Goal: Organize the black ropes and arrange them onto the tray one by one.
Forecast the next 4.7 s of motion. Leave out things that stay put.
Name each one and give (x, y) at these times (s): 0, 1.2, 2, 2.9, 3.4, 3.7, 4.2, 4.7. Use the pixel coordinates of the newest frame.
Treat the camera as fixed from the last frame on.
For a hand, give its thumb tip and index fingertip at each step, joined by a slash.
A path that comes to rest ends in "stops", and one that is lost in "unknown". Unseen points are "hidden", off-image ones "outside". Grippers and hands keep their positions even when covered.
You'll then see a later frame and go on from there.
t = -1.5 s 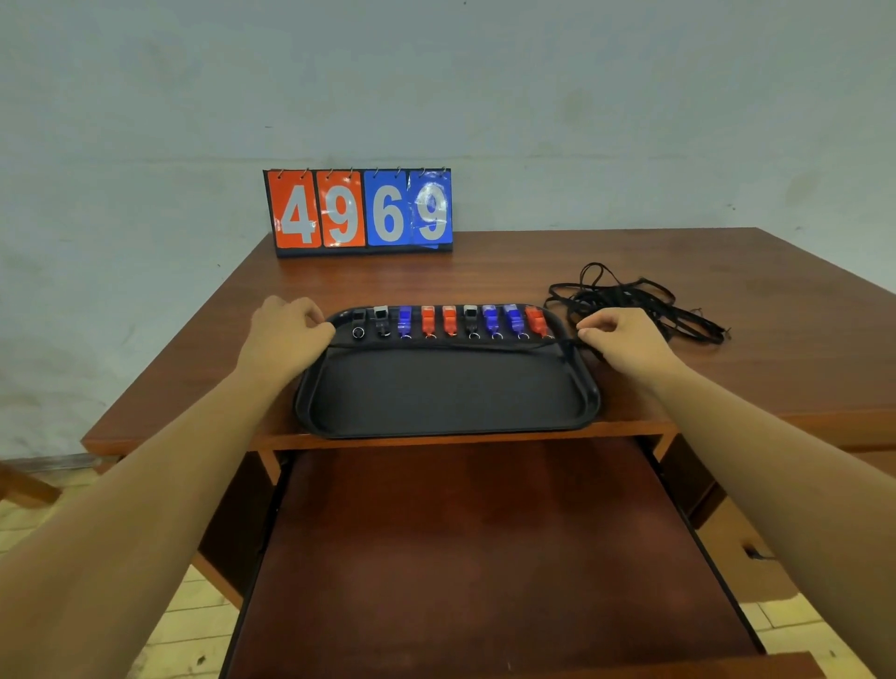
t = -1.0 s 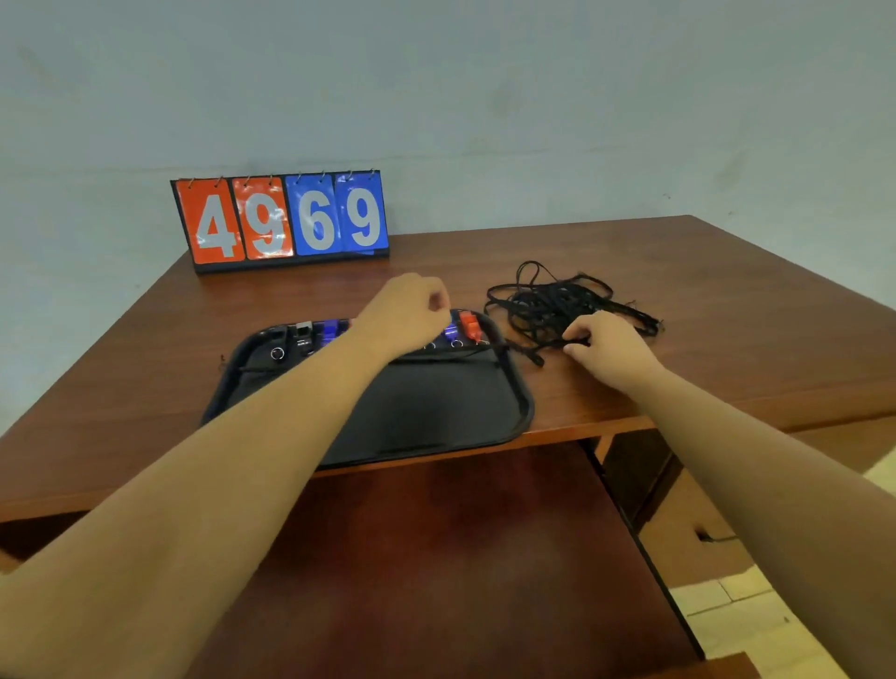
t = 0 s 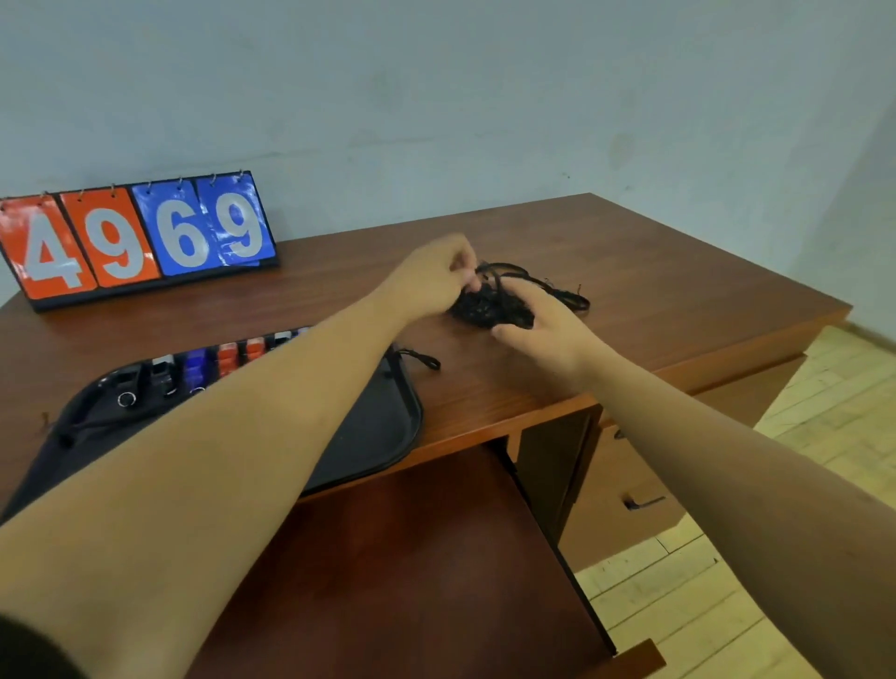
black rope: (490, 287) (429, 305) (285, 362) (247, 483) (203, 399) (178, 420) (217, 418) (223, 408)
left hand: (469, 269)/(475, 272) (395, 315)/(410, 332) (214, 377)/(233, 383) (121, 386)/(144, 401) (34, 379)/(53, 404) (6, 441)/(28, 448) (40, 449)/(50, 454) (33, 435)/(36, 441)
right hand: (495, 330)/(491, 285) (527, 290)/(515, 297) (315, 347)/(321, 380) (315, 440)/(307, 378) (234, 403)/(244, 429) (333, 364)/(335, 383) (390, 367)/(389, 378) (399, 358)/(390, 357)

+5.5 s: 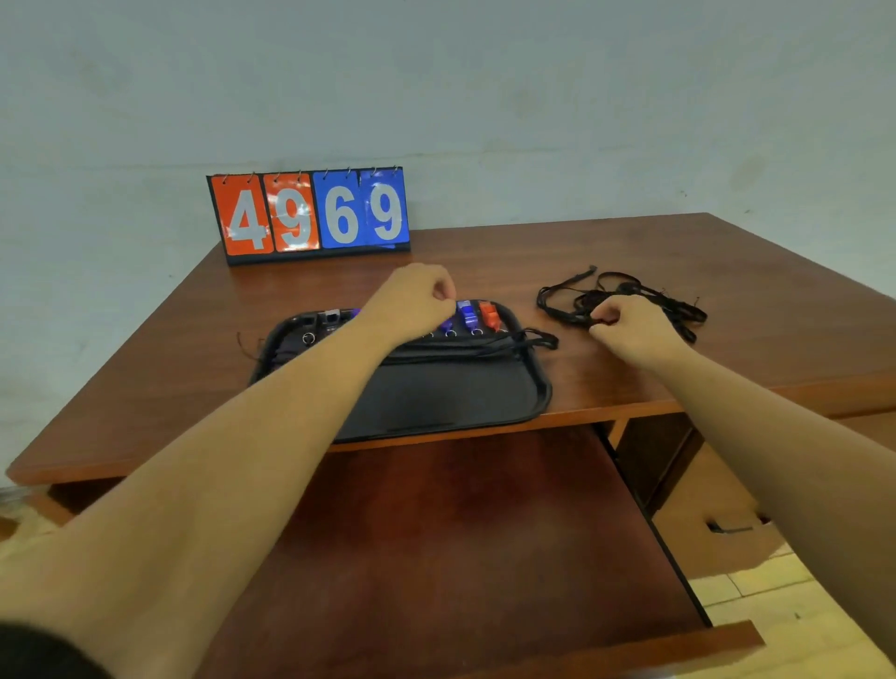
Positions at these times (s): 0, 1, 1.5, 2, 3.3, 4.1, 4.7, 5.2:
black rope: hidden (693, 275) (690, 238) (771, 213) (658, 287) (595, 329) (429, 365) (390, 381)
left hand: (448, 300)/(454, 301) (622, 277)/(636, 258) (597, 218)/(607, 231) (636, 189)/(655, 204) (550, 267)/(551, 288) (486, 272)/(476, 291) (325, 325)/(328, 336) (285, 374)/(281, 375)
right hand: (593, 328)/(592, 313) (641, 270)/(630, 284) (678, 320)/(675, 332) (611, 270)/(596, 289) (620, 316)/(616, 334) (523, 316)/(514, 334) (516, 340)/(512, 354) (528, 345)/(531, 357)

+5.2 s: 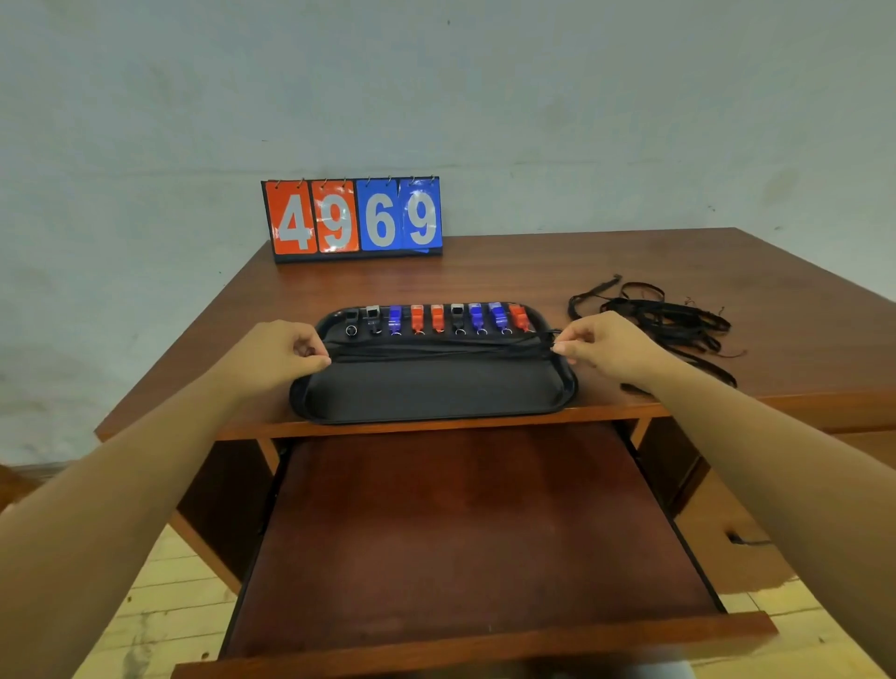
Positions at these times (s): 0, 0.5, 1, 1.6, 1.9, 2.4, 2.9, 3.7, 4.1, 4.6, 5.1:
black rope: (707, 368) (707, 368) (707, 368) (707, 368) (703, 371) (763, 283) (690, 332) (552, 372) (519, 364) (454, 359) (447, 366)
left hand: (329, 360)/(326, 361) (324, 364)/(323, 359) (329, 353)/(326, 346) (576, 346)/(575, 349) (636, 366)/(628, 367) (665, 325)/(672, 345) (624, 324)/(632, 346) (505, 357)/(492, 378) (435, 353)/(433, 369) (332, 343)/(347, 350) (330, 366)/(332, 367)
right hand: (554, 343)/(556, 355) (558, 348)/(552, 347) (566, 333)/(560, 330) (656, 382)/(656, 374) (656, 377)/(659, 382) (707, 214)/(698, 216) (639, 299)/(615, 296) (517, 369)/(503, 355) (528, 356)/(534, 373) (549, 352)/(547, 360) (567, 354)/(564, 357)

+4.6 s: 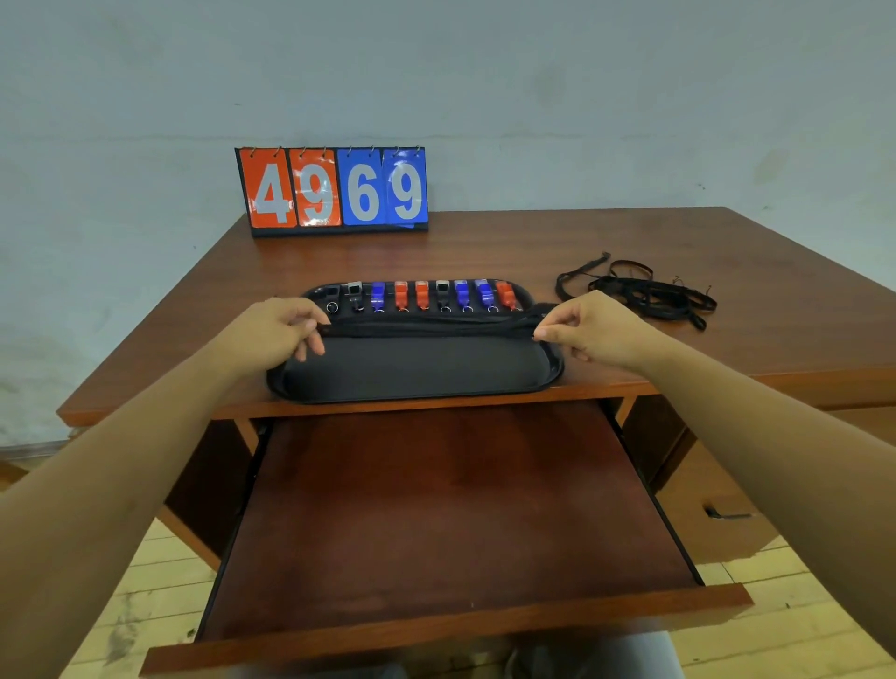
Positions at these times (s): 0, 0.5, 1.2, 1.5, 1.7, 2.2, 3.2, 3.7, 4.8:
black rope: (563, 280) (563, 280) (563, 280) (563, 280) (598, 305) (689, 283) (720, 253) (642, 296) (506, 330)
left hand: (310, 320)/(326, 327) (309, 344)/(311, 345) (312, 328)/(311, 320) (428, 308)/(430, 309) (527, 315)/(528, 318) (646, 315)/(641, 304) (696, 263)/(697, 294) (613, 290)/(621, 302) (423, 313)/(427, 341)
right hand: (536, 329)/(534, 338) (554, 332)/(551, 335) (567, 320)/(561, 311) (624, 328)/(623, 314) (634, 343)/(639, 340) (665, 283)/(662, 291) (683, 245)/(669, 253) (663, 324)/(671, 331) (559, 331)/(570, 355)

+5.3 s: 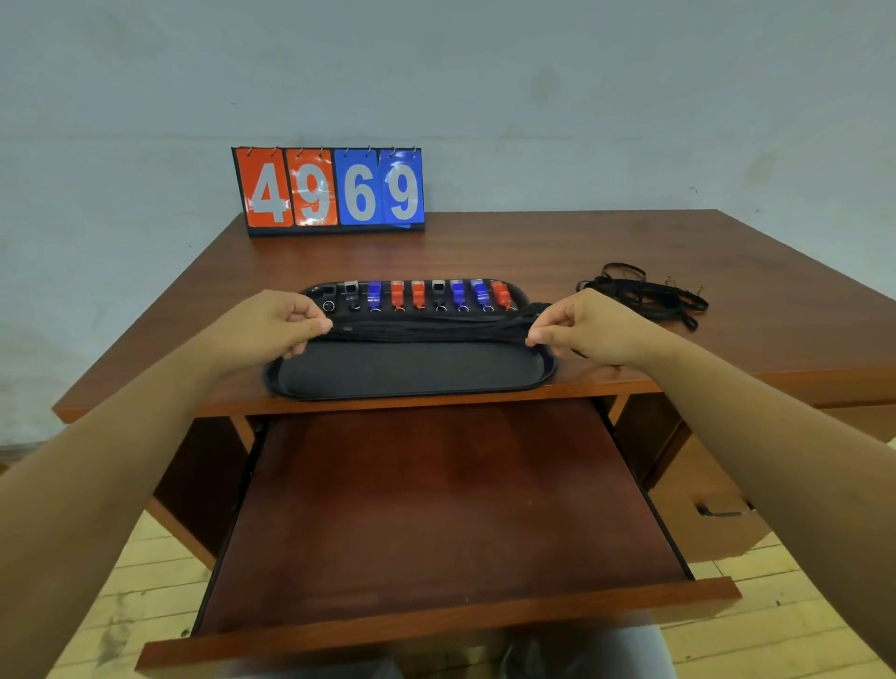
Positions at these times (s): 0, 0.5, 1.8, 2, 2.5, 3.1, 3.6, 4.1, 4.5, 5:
black rope: (431, 333) (423, 340) (345, 355) stops
black rope: hidden hidden hidden hidden (640, 299) (691, 261) (693, 259) (699, 287) (714, 289) (572, 310)
left hand: (330, 319)/(327, 338) (293, 333)/(290, 340) (460, 298)/(461, 297) (548, 302)/(549, 304) (615, 321)/(615, 304) (655, 276)/(654, 294) (653, 266)/(648, 282) (665, 249)/(674, 254) (662, 237)/(664, 251) (474, 279)/(470, 301)
right hand: (528, 333)/(525, 342) (547, 338)/(553, 350) (627, 324)/(621, 325) (641, 322)/(637, 311) (629, 317)/(624, 320) (720, 248)/(726, 249) (688, 278)/(673, 300) (691, 327)/(692, 303) (665, 269)/(627, 269) (556, 307)/(548, 324)

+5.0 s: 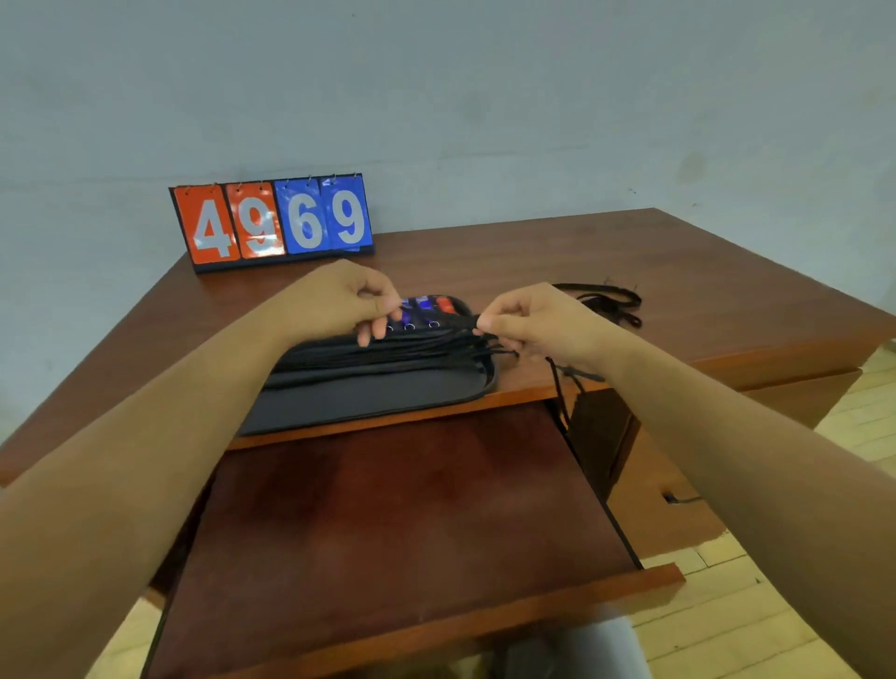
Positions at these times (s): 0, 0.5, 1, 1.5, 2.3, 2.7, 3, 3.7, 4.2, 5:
black rope: (469, 325) (334, 376) (329, 373) (329, 377) (339, 376) (347, 377) (365, 359) (365, 359) (365, 359) hidden
black rope: hidden hidden hidden hidden hidden hidden hidden (568, 306) (579, 301) (571, 273)
left hand: (398, 299)/(397, 321) (252, 382)/(251, 397) (236, 376)/(237, 389) (220, 376)/(225, 378) (230, 379)/(234, 385) (231, 370)/(238, 361) (340, 319)/(349, 316) (558, 320)/(561, 305) (574, 299)/(571, 302) (559, 228)/(575, 241)
right hand: (479, 319)/(475, 336) (442, 357)/(442, 364) (460, 355)/(456, 358) (467, 358)/(455, 355) (476, 344)/(471, 345) (486, 341)/(479, 335) (534, 315)/(528, 310) (579, 316)/(575, 311) (587, 296)/(578, 296) (555, 289)/(546, 271)

